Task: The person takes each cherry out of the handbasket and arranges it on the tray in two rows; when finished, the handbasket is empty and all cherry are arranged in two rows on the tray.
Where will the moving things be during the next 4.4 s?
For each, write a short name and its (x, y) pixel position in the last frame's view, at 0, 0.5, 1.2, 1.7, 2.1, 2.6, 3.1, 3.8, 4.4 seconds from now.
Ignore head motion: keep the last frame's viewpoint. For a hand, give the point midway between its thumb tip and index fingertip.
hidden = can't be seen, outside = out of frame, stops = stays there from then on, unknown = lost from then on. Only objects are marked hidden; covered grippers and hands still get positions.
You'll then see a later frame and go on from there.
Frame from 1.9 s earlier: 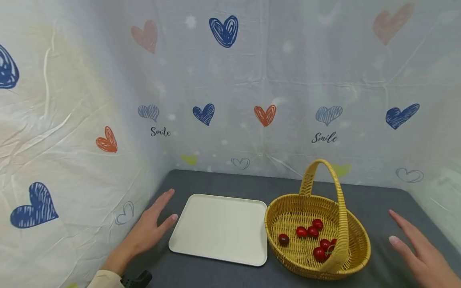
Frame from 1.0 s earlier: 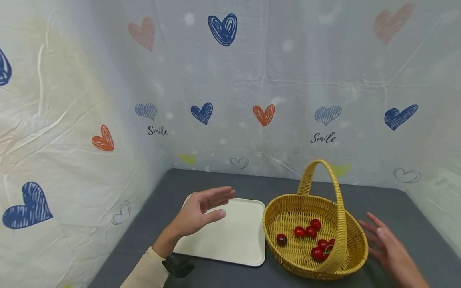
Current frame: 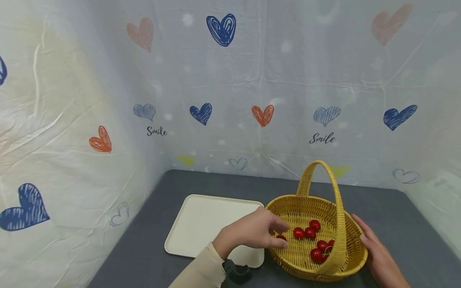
dark red cherry: (282, 239) hidden hidden hidden (291, 235) (291, 226) (278, 203) (233, 178) (253, 197)
left hand: (286, 242) (285, 243) (289, 242) (289, 241) (286, 241) (294, 228) (277, 204) (232, 179) (253, 198)

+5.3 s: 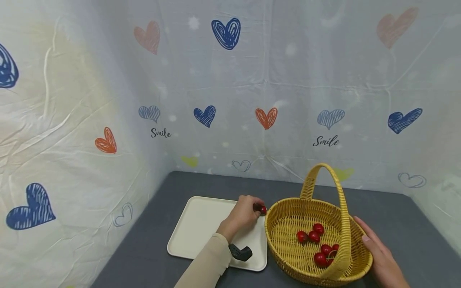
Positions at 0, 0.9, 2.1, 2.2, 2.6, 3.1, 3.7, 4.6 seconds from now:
red cherry: (321, 259) (321, 259) (324, 266) (325, 267) (325, 267) (320, 269) (322, 256) (257, 207)
left hand: (260, 209) (293, 221) (326, 268) (327, 268) (327, 269) (321, 271) (323, 257) (257, 208)

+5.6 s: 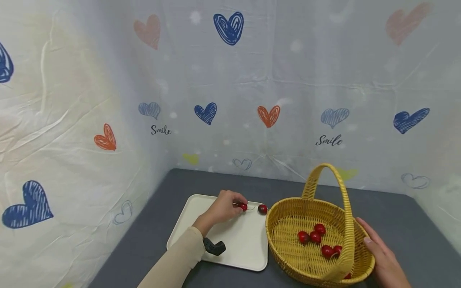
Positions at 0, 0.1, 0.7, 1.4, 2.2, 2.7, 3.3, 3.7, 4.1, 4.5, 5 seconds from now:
red cherry: (348, 276) (348, 276) (348, 276) (348, 276) (348, 276) (348, 276) (348, 276) (342, 260) (335, 242) (327, 229) (284, 218)
left hand: (243, 208) (243, 208) (242, 209) (238, 204) (292, 227) (335, 261) (339, 274) (333, 271) (337, 243) (328, 230) (285, 219)

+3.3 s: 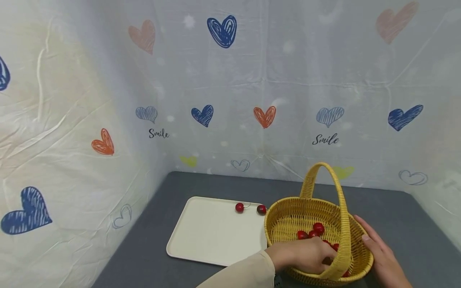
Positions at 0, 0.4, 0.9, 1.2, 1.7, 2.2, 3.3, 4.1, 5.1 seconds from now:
red cherry: (346, 274) (340, 258) (333, 241) (325, 228) (281, 218) (224, 208) (217, 207) stops
left hand: (338, 273) (333, 270) (335, 241) (326, 228) (282, 219) (224, 209) (217, 208) (216, 203) (287, 227)

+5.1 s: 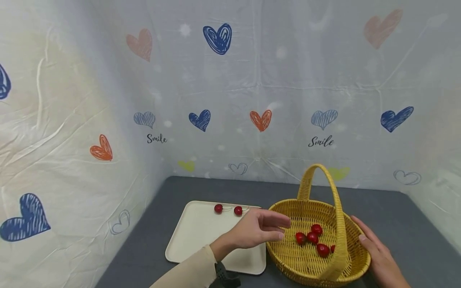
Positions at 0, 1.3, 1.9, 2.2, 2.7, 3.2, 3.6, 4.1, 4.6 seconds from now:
red cherry: (323, 250) hidden (325, 237) (327, 235) (294, 237) (239, 225) (203, 210) (190, 203) (200, 207)
left hand: (285, 229) (327, 263) (331, 239) (329, 236) (294, 238) (240, 226) (204, 210) (189, 204) (199, 208)

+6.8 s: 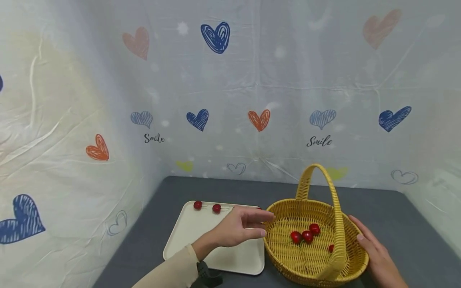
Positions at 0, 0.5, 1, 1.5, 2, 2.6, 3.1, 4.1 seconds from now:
red cherry: (332, 249) (332, 249) (331, 248) (330, 248) (330, 247) (328, 235) (317, 252) (314, 251)
left hand: (268, 225) (316, 234) (344, 251) (337, 265) (334, 255) (331, 236) (322, 260) (313, 255)

